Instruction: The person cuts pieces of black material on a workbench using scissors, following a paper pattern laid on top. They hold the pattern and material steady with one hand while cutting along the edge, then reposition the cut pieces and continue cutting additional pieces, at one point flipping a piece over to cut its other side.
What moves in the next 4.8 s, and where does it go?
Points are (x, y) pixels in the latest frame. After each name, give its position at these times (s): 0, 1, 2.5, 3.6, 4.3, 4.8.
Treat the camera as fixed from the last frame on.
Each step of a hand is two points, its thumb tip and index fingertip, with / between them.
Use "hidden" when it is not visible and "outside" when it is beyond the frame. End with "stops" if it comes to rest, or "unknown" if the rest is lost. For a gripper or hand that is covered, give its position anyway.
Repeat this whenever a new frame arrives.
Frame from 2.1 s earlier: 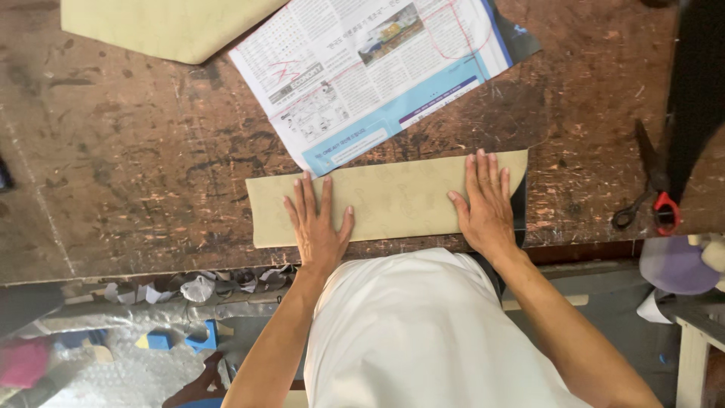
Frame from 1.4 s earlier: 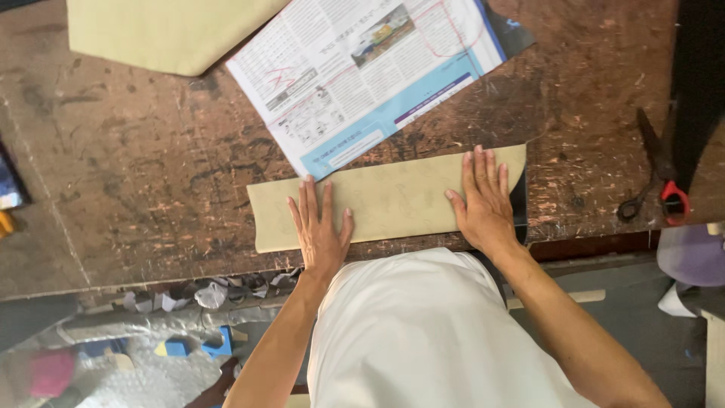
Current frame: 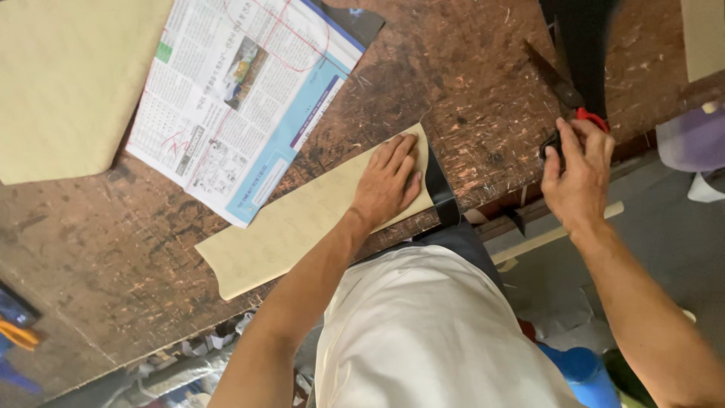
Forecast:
red and black handled scissors: (570, 100) (445, 226) (404, 272) (401, 273) (430, 255) (431, 257)
beige-backed black material piece, long rectangle: (321, 215) (294, 229) (297, 228) stops
left hand: (418, 175)/(414, 150) (396, 191)/(392, 160) (406, 222)/(391, 159) stops
right hand: (548, 153)/(561, 124) (444, 261)/(449, 240) (382, 306)/(389, 296) (378, 304)/(387, 297) (432, 299)/(437, 283) (431, 299)/(437, 282)

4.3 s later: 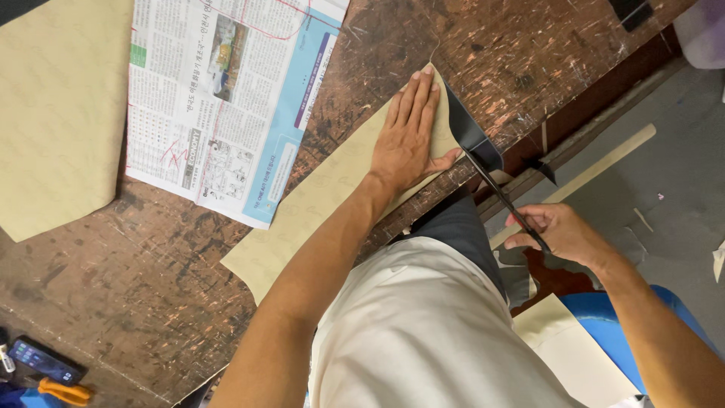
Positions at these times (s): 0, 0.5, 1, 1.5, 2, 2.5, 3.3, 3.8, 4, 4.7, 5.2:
red and black handled scissors: (497, 190) (498, 192) (494, 189) (489, 188) (481, 192) (476, 193) (461, 192) (455, 190) (455, 189) (448, 188) (454, 181)
left hand: (461, 153)/(430, 83) (461, 152)/(431, 84) (448, 138)/(430, 85) (445, 135)/(430, 85) (438, 128)/(432, 84) stops
right hand: (509, 243)/(508, 226) (508, 243)/(508, 224) (505, 239)/(504, 221) (494, 236)/(493, 219) (477, 235)/(479, 220) (467, 233)/(471, 219) (446, 229)/(449, 219) (435, 225)/(442, 215) (434, 225)/(441, 214) (426, 220)/(433, 212) (432, 215)/(441, 207)

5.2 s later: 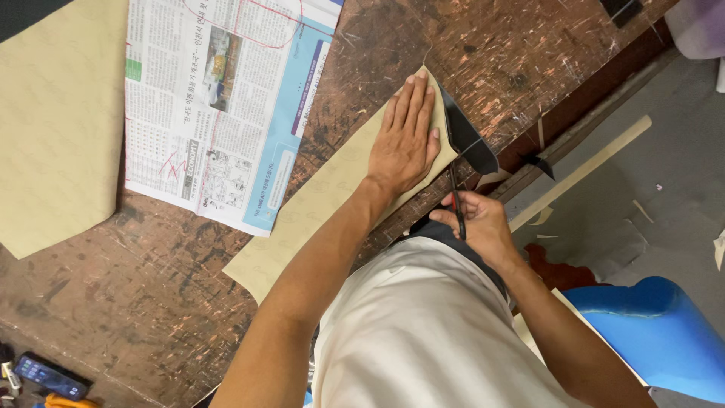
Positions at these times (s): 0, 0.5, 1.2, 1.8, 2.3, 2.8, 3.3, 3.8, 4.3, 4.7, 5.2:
red and black handled scissors: (454, 181) (459, 173) (467, 151) (473, 130) (485, 116) (493, 96) (498, 84) (502, 84) (580, 54) outside outside
beige-backed black material piece, long rectangle: (335, 193) (337, 191) (338, 193) (341, 194) (343, 199) (345, 200) (348, 201) (347, 200) (353, 196) (362, 191) (362, 191)
newspaper pattern with light blue band: (220, 107) (220, 107) (220, 107) (220, 107) (220, 107) (220, 107) (220, 107) (220, 107) (220, 107) (220, 107) (255, 89)
left hand: (435, 130)/(427, 88) (435, 128)/(428, 84) (437, 126)/(428, 77) (441, 118)/(431, 68) (443, 106)/(434, 57) (448, 97)/(436, 44) (449, 93)/(437, 42) (452, 92)/(441, 42) (490, 61)/(464, 18) (353, 50)/(301, 21) (224, 144)/(171, 195)
right hand: (433, 216)/(442, 207) (441, 210)/(449, 200) (454, 191)/(460, 182) (470, 177)/(475, 167) (481, 160)/(488, 151) (496, 138)/(498, 126) (504, 128)/(506, 117) (507, 126)/(512, 117) (572, 109)/(574, 94) (605, 52)/outside (609, 21)/outside

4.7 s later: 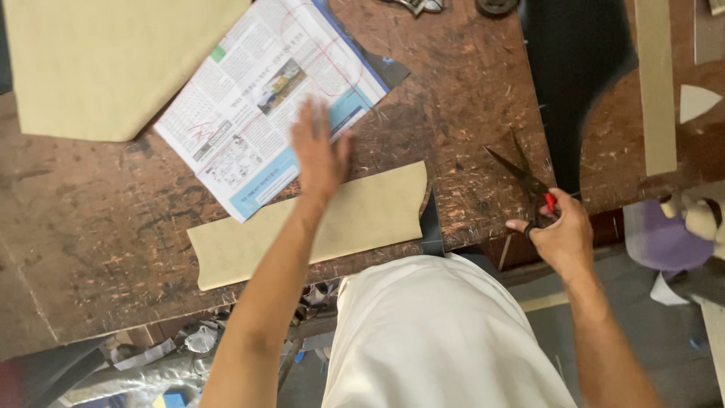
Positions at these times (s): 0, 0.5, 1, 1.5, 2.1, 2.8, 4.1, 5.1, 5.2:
red and black handled scissors: (532, 186) (523, 160) (519, 167) stops
newspaper pattern with light blue band: (275, 108) (277, 116) (293, 105) (282, 101) (287, 158) (289, 224) (340, 151) (311, 241) (317, 238)
newspaper pattern with dark green ad: hidden outside outside outside outside (281, 147) (266, 169) (295, 248) (301, 245)
left hand: (350, 136)/(324, 102) (230, 145)/(168, 159) (211, 177)/(183, 171) (229, 191)/(179, 185) (207, 221)/(184, 196) (198, 208)/(207, 211) (225, 269)/(206, 227) (234, 272)/(240, 260) (234, 269)/(243, 259)
right hand: (508, 224)/(548, 193) (518, 205)/(545, 166) (433, 144)/(441, 120) (413, 24)/outside (350, 151)/(338, 132) (388, 212)/(380, 195) (271, 257)/(276, 211) (327, 301)/(316, 269) (331, 294)/(326, 265)

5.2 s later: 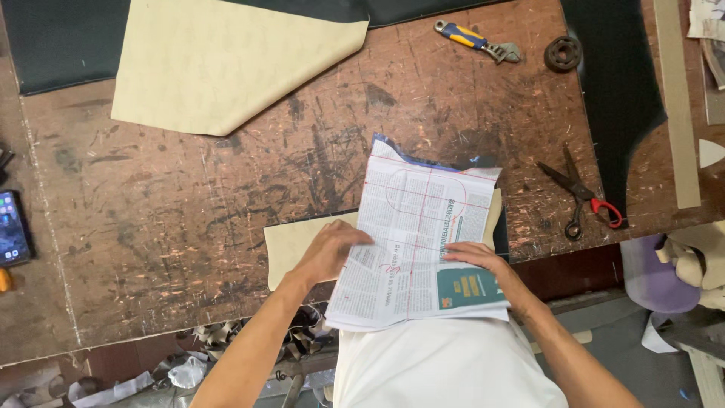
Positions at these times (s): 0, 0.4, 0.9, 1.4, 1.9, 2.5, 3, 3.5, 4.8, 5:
newspaper pattern with light blue band: (419, 236) (428, 200) (430, 196) (437, 192) (633, 64) outside outside outside hidden hidden
newspaper pattern with dark green ad: (419, 236) (428, 200) (430, 196) (437, 192) (633, 64) outside outside outside hidden hidden
left hand: (357, 253)/(368, 244) (367, 222)/(359, 226) (367, 219)/(349, 215) (437, 218)/(425, 208) (657, 108)/(637, 97) outside outside outside (683, 41)/(672, 35) (634, 91)/(623, 83)
right hand: (457, 281)/(447, 255) (463, 232)/(464, 229) (467, 226)/(468, 220) (477, 228)/(471, 224) (724, 113)/(679, 111) outside outside outside unknown

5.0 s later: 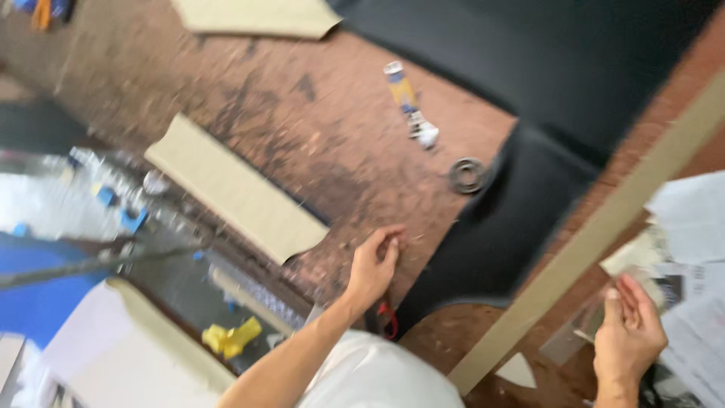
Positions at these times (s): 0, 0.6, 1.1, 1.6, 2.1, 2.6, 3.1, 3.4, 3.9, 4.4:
beige-backed black material piece, long rectangle: (236, 190) (236, 190) (216, 189) (218, 219) (244, 256) (209, 88) (140, 74) (137, 96) (186, 104) (260, 122)
beige-backed black material piece with traced outlines: (255, 16) (255, 16) outside (235, 64) (206, 53) (144, 102) (128, 144) stops
left hand: (393, 241)/(400, 228) (233, 126)/(234, 111) (204, 30)/(212, 13) (169, 74)/(165, 54) (170, 56)/(182, 49) (92, 126)/(87, 127) (38, 107)/(59, 106) (44, 100)/(64, 100) (100, 107)/(113, 105) (141, 89)/(140, 82)
right hand: (613, 293)/(625, 279) (339, 258)/(339, 260) (274, 253)/(278, 257) (303, 268)/(309, 275) (306, 299)/(329, 298) (226, 104)/(252, 96) (183, 55)/(206, 54) (194, 113)/(218, 95) (234, 131)/(262, 122) (281, 160)/(304, 155)

